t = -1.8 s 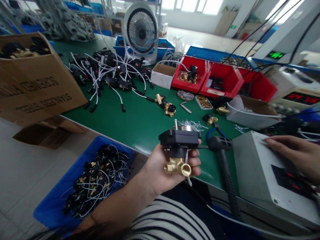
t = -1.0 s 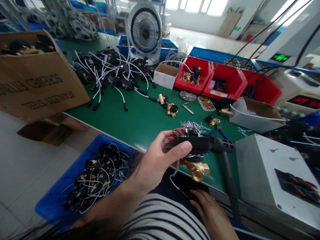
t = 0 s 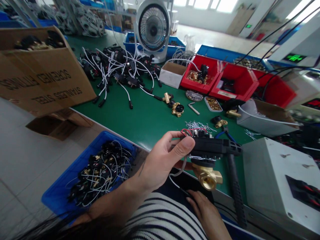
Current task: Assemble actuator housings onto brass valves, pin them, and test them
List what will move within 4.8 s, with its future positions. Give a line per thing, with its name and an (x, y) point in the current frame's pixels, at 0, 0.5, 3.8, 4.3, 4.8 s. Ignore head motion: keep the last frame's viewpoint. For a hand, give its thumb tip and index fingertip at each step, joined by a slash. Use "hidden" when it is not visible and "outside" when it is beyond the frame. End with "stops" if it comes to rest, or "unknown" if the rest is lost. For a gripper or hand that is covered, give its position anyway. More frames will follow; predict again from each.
black actuator housing with white cable: hidden hidden (117, 75) (111, 98) (119, 121)
left hand: (197, 132)/(193, 136) (196, 131)/(193, 133) (138, 97)/(137, 94) (173, 130)/(176, 123) (213, 163)/(211, 155)

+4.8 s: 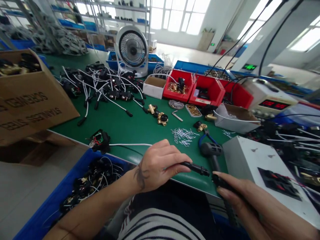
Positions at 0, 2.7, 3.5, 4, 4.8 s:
black actuator housing with white cable: (100, 141) (183, 163) (182, 167) (181, 166) (174, 161)
left hand: (193, 169)/(191, 162) (188, 189)/(181, 135) (185, 168)/(183, 162) (185, 162)/(181, 161) (161, 110)/(162, 107)

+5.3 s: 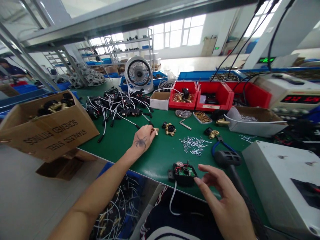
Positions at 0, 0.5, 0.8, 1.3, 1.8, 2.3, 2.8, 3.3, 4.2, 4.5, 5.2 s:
black actuator housing with white cable: (183, 173) (186, 170) (193, 174) (177, 160) (178, 164) (165, 161) (176, 162) (184, 162) (176, 154) (177, 156) (178, 158)
brass valve with black round mount: (154, 130) (216, 174) (222, 186) (209, 189) (199, 186) (199, 192) (211, 183) (214, 188) (195, 186) (197, 188) (203, 197)
left hand: (155, 131)/(153, 133) (196, 172)/(182, 155) (202, 179)/(191, 162) (166, 152)/(178, 149) (185, 165)/(178, 149) (200, 189)/(200, 187) (187, 188)/(187, 194) (189, 164)/(183, 150) (163, 148)/(174, 138) (162, 148)/(175, 139) (164, 151)/(175, 140)
right hand: (198, 176)/(198, 167) (220, 178)/(214, 165) (226, 193)/(218, 171) (222, 200)/(202, 178) (211, 200)/(204, 178) (204, 206)/(205, 182) (217, 195)/(214, 174) (220, 200)/(215, 178) (207, 202)/(202, 175) (211, 206)/(204, 176) (206, 208)/(216, 187)

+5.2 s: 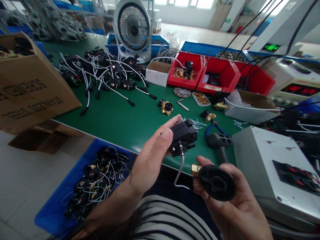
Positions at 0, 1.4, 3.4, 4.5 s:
black actuator housing with white cable: (182, 137) (193, 141) (221, 152) (168, 133)
brass valve with black round mount: (214, 181) (196, 175) (232, 185) (174, 143)
left hand: (167, 128)/(180, 117) (187, 142)/(191, 113) (235, 200)/(213, 140) (176, 147)/(169, 129)
right hand: (209, 190)/(221, 169) (207, 178)/(194, 162) (265, 138)/(218, 137) (192, 122)/(197, 123)

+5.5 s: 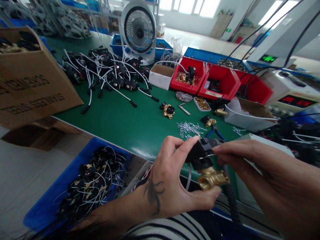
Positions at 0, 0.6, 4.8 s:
black actuator housing with white cable: (201, 153) (198, 154) (188, 152)
brass valve with black round mount: (212, 177) (207, 176) (193, 166)
black mallet: (230, 197) (230, 197) (218, 161)
small metal retaining pin: (211, 155) (205, 158) hidden
left hand: (213, 188)/(198, 136) (210, 186)/(198, 137) (198, 175)/(193, 142)
right hand: (226, 158)/(216, 152) (216, 153)/(209, 155) (230, 177)/(248, 205)

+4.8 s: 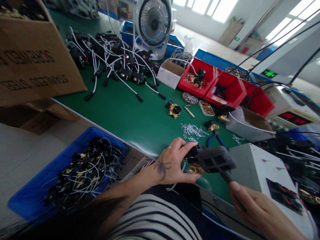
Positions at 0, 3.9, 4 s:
black mallet: (220, 165) (262, 169) (220, 166)
left hand: (201, 177)/(199, 145) (204, 176)/(196, 155) (204, 175)/(194, 157)
right hand: (235, 183)/(245, 210) (242, 183)/(245, 205) (236, 186)/(240, 205)

